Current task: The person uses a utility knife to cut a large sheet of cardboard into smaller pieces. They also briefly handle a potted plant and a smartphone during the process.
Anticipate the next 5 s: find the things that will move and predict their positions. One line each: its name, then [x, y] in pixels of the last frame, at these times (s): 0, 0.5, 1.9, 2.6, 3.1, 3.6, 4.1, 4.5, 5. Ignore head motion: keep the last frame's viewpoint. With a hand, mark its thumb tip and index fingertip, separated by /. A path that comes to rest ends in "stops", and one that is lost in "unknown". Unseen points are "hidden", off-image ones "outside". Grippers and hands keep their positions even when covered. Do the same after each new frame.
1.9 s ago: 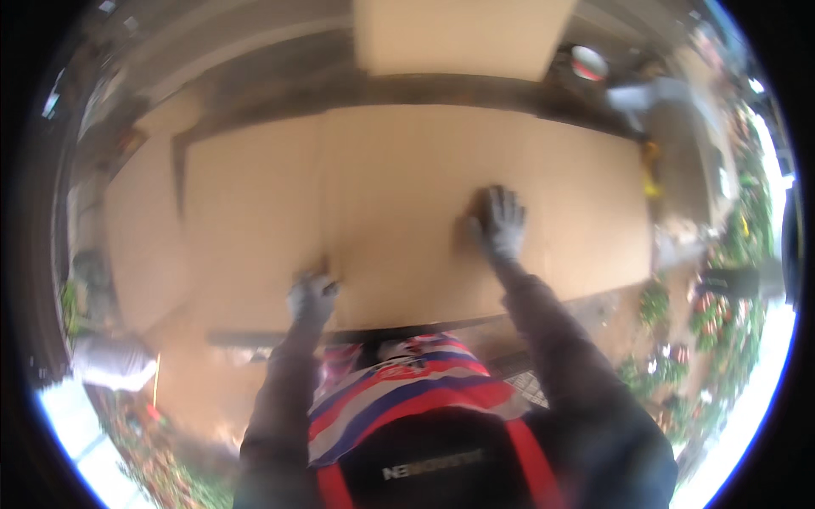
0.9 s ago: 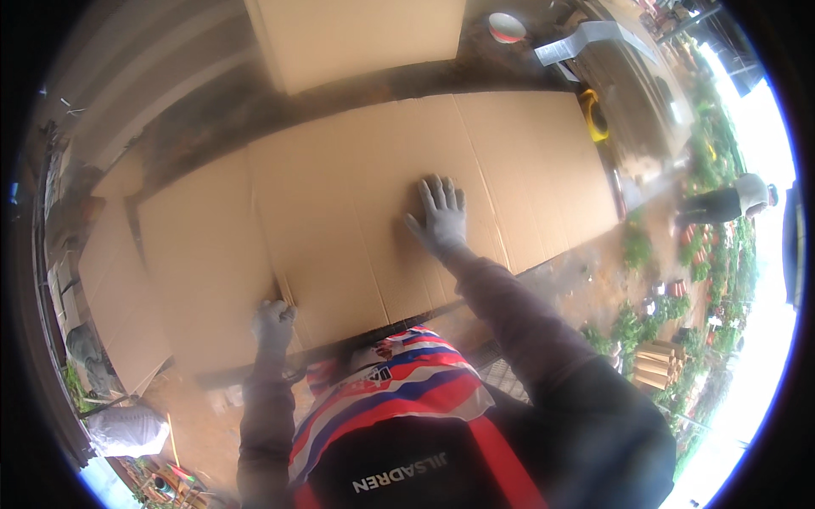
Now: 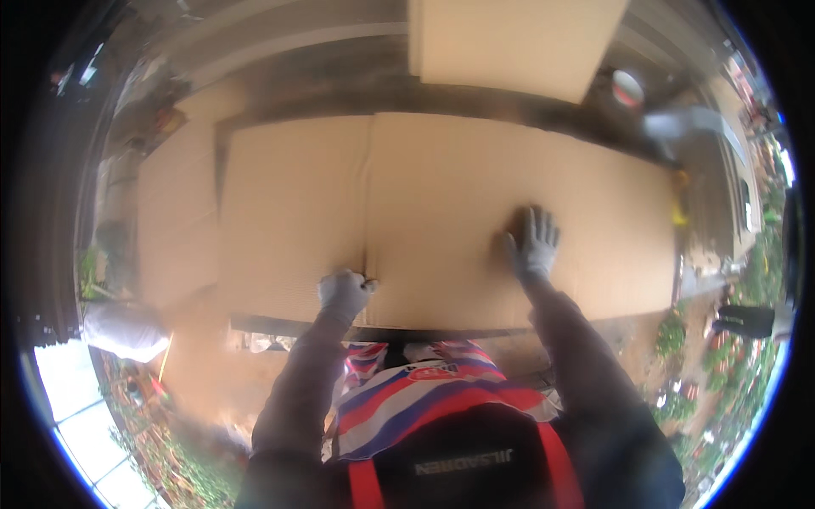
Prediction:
cardboard panel with a crease: [471, 216] [471, 216] [471, 216] [471, 216] [471, 216] [471, 216] [479, 221] [413, 229] [292, 232]
left hand: [371, 284]/[360, 286] [366, 214]/[366, 210] [378, 122]/[372, 124] [376, 136]/[367, 129] [366, 296]/[359, 301] [375, 308]/[360, 291] [387, 283]/[377, 280] [304, 297]/[305, 292] [217, 300]/[219, 293]
right hand: [509, 236]/[531, 207] [518, 238]/[534, 209] [521, 246]/[537, 215] [521, 242]/[538, 210] [515, 235]/[533, 205] [505, 226]/[527, 200] [547, 278]/[575, 267] [550, 285]/[553, 280] [385, 292]/[399, 263]

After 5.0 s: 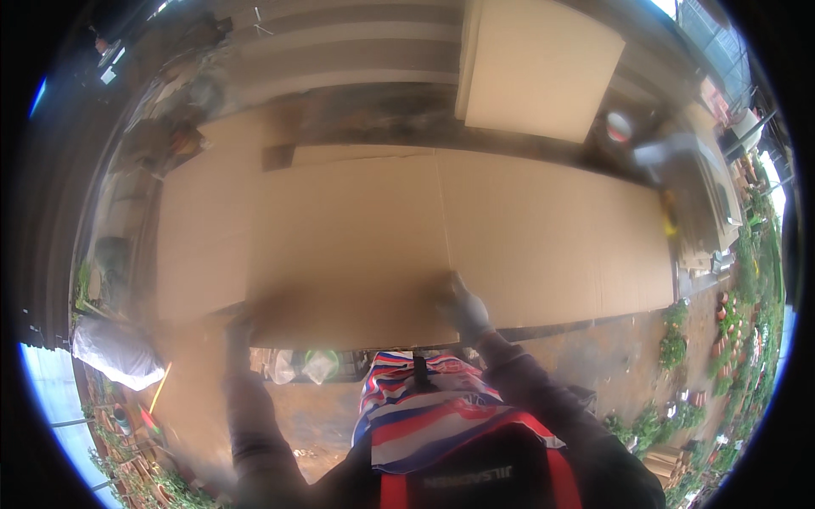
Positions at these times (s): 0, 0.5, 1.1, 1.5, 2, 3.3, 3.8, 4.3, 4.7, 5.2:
cardboard panel with a crease: [350, 248] [351, 245] [474, 73] [535, 43] [566, 72] [558, 110] stops
plain cardboard panel: [350, 153] [342, 149] [395, 120] [421, 107] hidden hidden hidden hidden hidden hidden
red utility knife: hidden hidden hidden [683, 276] [683, 276] [603, 217] [588, 199] stops
left hand: [250, 320]/[251, 314] [246, 302]/[244, 300] [333, 185]/[332, 175] [498, 268]/[490, 247] [532, 307]/[528, 285] [578, 221]/[571, 201] stops
right hand: [442, 304]/[452, 279] [432, 307]/[449, 276] [568, 171]/[569, 171] [582, 116]/[586, 118] [600, 159]/[601, 153] [608, 206]/[599, 207] [585, 194]/[586, 172] [582, 196]/[583, 174] stops

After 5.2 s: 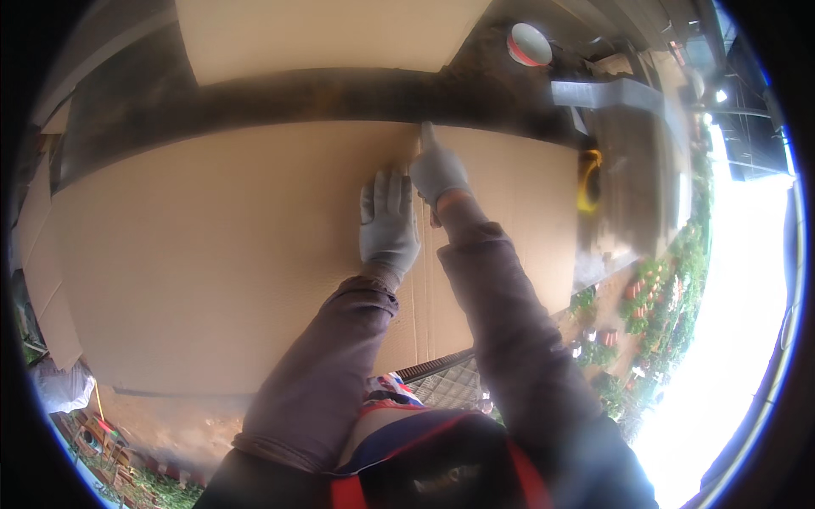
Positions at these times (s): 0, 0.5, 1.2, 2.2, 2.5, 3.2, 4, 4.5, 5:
squarish cardboard piece: [516, 219] [516, 219] [516, 219] [510, 235] [511, 234] [511, 234] [511, 234] [515, 253] [517, 236]
red utility knife: [428, 172] [426, 201] [432, 335] [455, 234] [430, 169] [427, 165] [455, 447] [466, 389] [464, 259]
left hand: [408, 213]/[403, 177] [405, 211]/[398, 177] [403, 198]/[400, 170] [402, 205]/[398, 173] [404, 209]/[399, 174] [403, 211]/[398, 177] [406, 198]/[405, 170] stops
right hand: [420, 159]/[430, 123] [419, 198]/[431, 161] [432, 350]/[435, 310] [435, 238]/[458, 227] [428, 172]/[436, 161] [417, 169]/[426, 161] [439, 420]/[438, 407] [478, 366]/[472, 359] [434, 274]/[454, 262]

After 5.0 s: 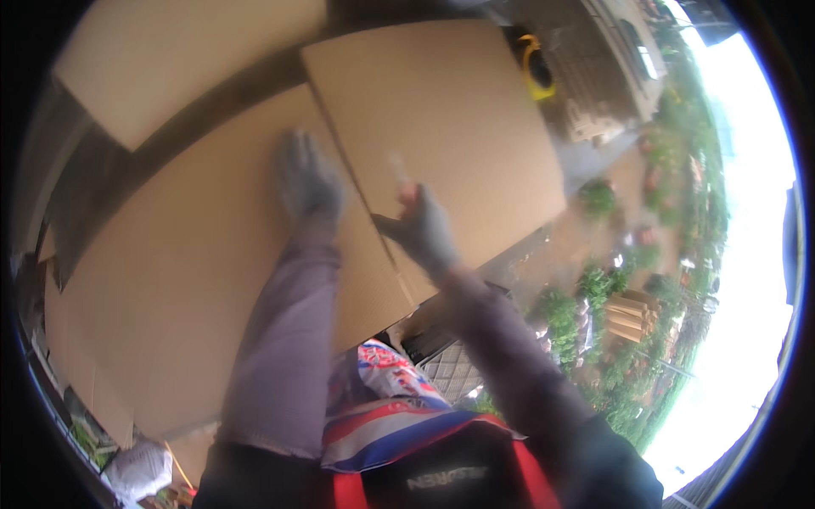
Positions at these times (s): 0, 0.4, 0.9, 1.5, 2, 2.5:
red utility knife: [406, 191] [374, 184] [526, 66] [577, 61] outside [381, 74]
yellow hand tool with loop handle: [536, 67] [536, 67] [531, 49] [544, 55] [378, 10] [383, 3]
left hand: [321, 157]/[310, 133] [318, 161]/[305, 136] [317, 178]/[303, 150] [316, 174]/[304, 148] [320, 173]/[307, 144] [321, 169]/[306, 142]
right hand: [377, 218]/[401, 199] [367, 202]/[385, 192] [528, 73]/[532, 76] [564, 58]/[563, 57] [407, 5]/outside [380, 100]/[390, 80]

